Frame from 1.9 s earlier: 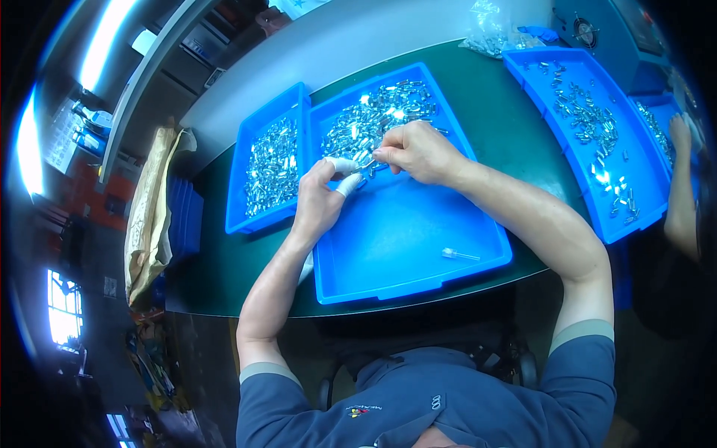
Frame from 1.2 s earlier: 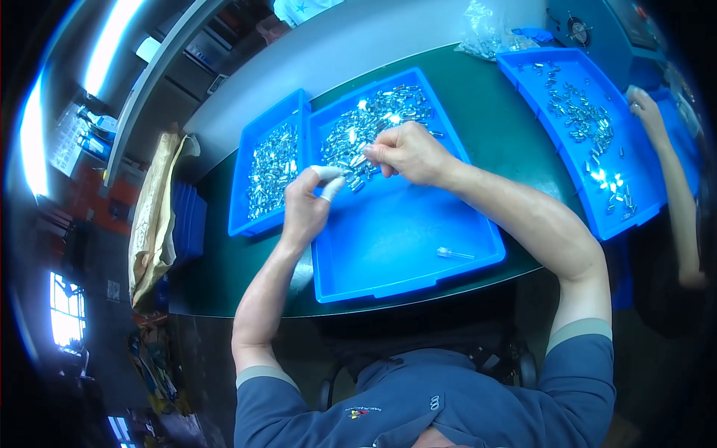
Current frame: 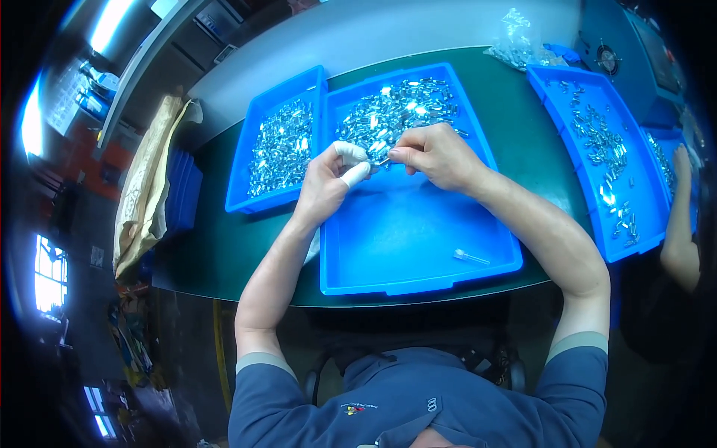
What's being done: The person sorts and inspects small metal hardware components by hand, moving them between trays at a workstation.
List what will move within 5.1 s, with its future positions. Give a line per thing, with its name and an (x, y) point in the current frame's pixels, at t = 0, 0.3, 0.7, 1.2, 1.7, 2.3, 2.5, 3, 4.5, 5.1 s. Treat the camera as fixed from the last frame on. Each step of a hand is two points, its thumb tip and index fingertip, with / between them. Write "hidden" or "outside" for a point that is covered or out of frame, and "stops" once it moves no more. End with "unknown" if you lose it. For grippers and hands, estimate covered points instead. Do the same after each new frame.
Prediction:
thin metal gauge pin: (382, 162) (384, 159) (388, 158) (394, 174) (409, 159) (408, 143) (397, 163) (405, 176) (402, 138) (396, 157)
small shiny metal sleeve: (370, 164) (371, 162) (379, 164) (383, 181) (376, 169) hidden hidden hidden hidden hidden
left hand: (367, 167)/(364, 157) (367, 165)/(364, 155) (377, 173)/(382, 162) (382, 188)/(385, 174) (368, 177)/(368, 165) (374, 185)/(371, 173) (377, 188)/(377, 175) (378, 192)/(379, 180) (327, 146)/(325, 133) (383, 183)/(382, 172)
right hand: (392, 155)/(400, 163) (393, 152)/(401, 160) (396, 149)/(401, 157) (404, 166)/(410, 172) (417, 154)/(422, 163) (415, 137)/(421, 149) (405, 156)/(414, 163) (410, 169)/(416, 170) (410, 128)/(417, 144) (402, 148)/(412, 160)

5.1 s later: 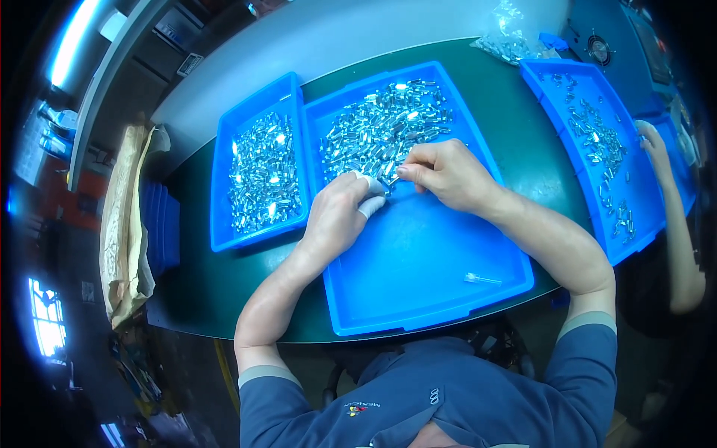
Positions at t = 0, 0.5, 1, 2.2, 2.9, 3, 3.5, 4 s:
thin metal gauge pin: (393, 178) (390, 184) (399, 143) (389, 171) (388, 161) (385, 165) (390, 179) (389, 185)
left hand: (379, 204)/(377, 192) (381, 197)/(377, 187) (316, 174)/(311, 167) (381, 185)/(379, 171) (301, 165)/(299, 149) (338, 182)/(336, 166) (368, 202)/(363, 195) (377, 200)/(373, 190)
right hand: (399, 169)/(410, 178) (396, 173)/(409, 181) (407, 135)/(412, 156) (399, 160)/(406, 163) (396, 151)/(406, 168) (396, 155)/(408, 170) (397, 172)/(410, 178) (396, 174)/(408, 182)

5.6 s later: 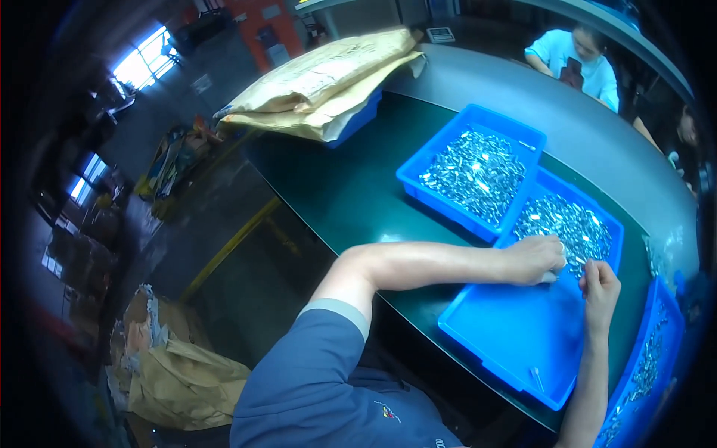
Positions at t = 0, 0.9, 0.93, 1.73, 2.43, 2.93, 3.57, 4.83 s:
thin metal gauge pin: hidden (573, 270) (572, 269) (564, 265) (561, 263) stops
left hand: (553, 281)/(554, 272) (561, 272)/(565, 263) (560, 273)/(564, 262) (553, 267)/(559, 258) (537, 267)/(543, 255) (544, 265)/(549, 256) (537, 252)/(541, 243) (511, 268)/(521, 257)
right hand: (592, 262)/(584, 274) (582, 269)/(577, 276) (582, 269)/(577, 276) (575, 264)/(569, 276) (571, 262)/(566, 274) (571, 265)/(566, 280) (569, 262)/(563, 277) (566, 265)/(562, 276)

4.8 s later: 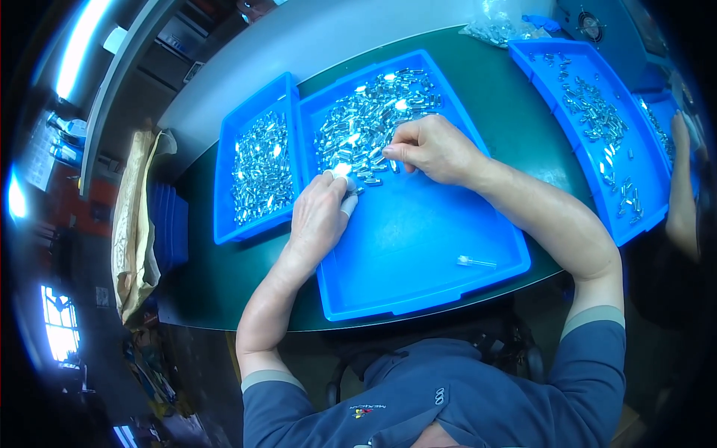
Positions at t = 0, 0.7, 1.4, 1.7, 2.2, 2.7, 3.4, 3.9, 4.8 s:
thin metal gauge pin: (379, 159) (374, 176) (375, 143) (372, 151) (374, 158) (377, 177) (380, 159) (382, 134) (377, 159)
small shiny metal sleeve: hidden hidden hidden hidden hidden hidden hidden (369, 180) (366, 164)
left hand: (353, 204)/(350, 186) (369, 192)/(364, 182) (315, 178)/(312, 162) (363, 198)/(363, 183) (360, 198)/(358, 184) (370, 188)/(365, 177) (330, 175)/(320, 169) (367, 188)/(359, 180) (367, 166)/(367, 156)
right hand: (385, 151)/(397, 159) (378, 166)/(396, 172) (380, 133)/(397, 155) (380, 141)/(396, 157) (381, 150)/(395, 159) (382, 169)/(394, 174) (386, 152)/(402, 166) (389, 124)/(402, 142) (385, 148)/(391, 155)

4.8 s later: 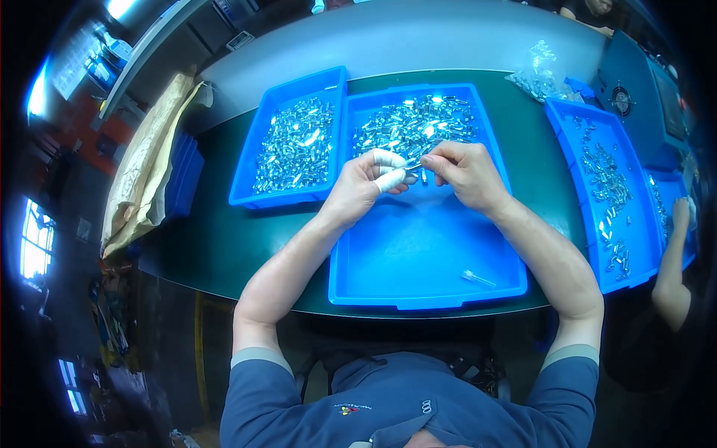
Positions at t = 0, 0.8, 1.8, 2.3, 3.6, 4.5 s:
thin metal gauge pin: (413, 167) (408, 179) (425, 141) (415, 162) stops
small shiny metal sleeve: (401, 169) (396, 185) hidden hidden hidden hidden
left hand: (402, 171)/(403, 163) (405, 192)/(405, 180) (401, 191)/(408, 174) (396, 197)/(389, 184) (389, 176)/(389, 166) (409, 173)/(407, 160)
right hand: (424, 159)/(426, 167) (421, 174)/(427, 183) (434, 135)/(438, 156) (423, 156)/(430, 169) stops

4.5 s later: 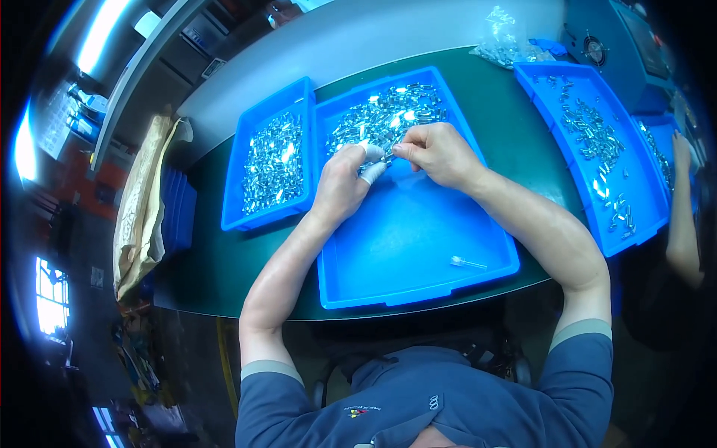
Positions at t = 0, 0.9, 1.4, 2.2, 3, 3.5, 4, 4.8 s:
thin metal gauge pin: (389, 157) (388, 143) (380, 155) (398, 159) (388, 167) (386, 155) (392, 148) (383, 179)
small shiny metal sleeve: hidden hidden (363, 188) (383, 167) (379, 173) hidden hidden hidden
left hand: (383, 168)/(379, 156) (358, 182)/(359, 164) (359, 195)/(362, 180) (384, 168)/(378, 161) (381, 177)/(384, 170) (361, 173)/(361, 167) (360, 188)/(365, 175) (378, 190)/(374, 182)
right hand: (394, 149)/(406, 159) (394, 138)/(406, 152) (389, 146)/(402, 157) (405, 149)/(408, 159) (393, 158)/(405, 169) (392, 142)/(407, 167) (401, 130)/(412, 155) (386, 164)/(402, 175)

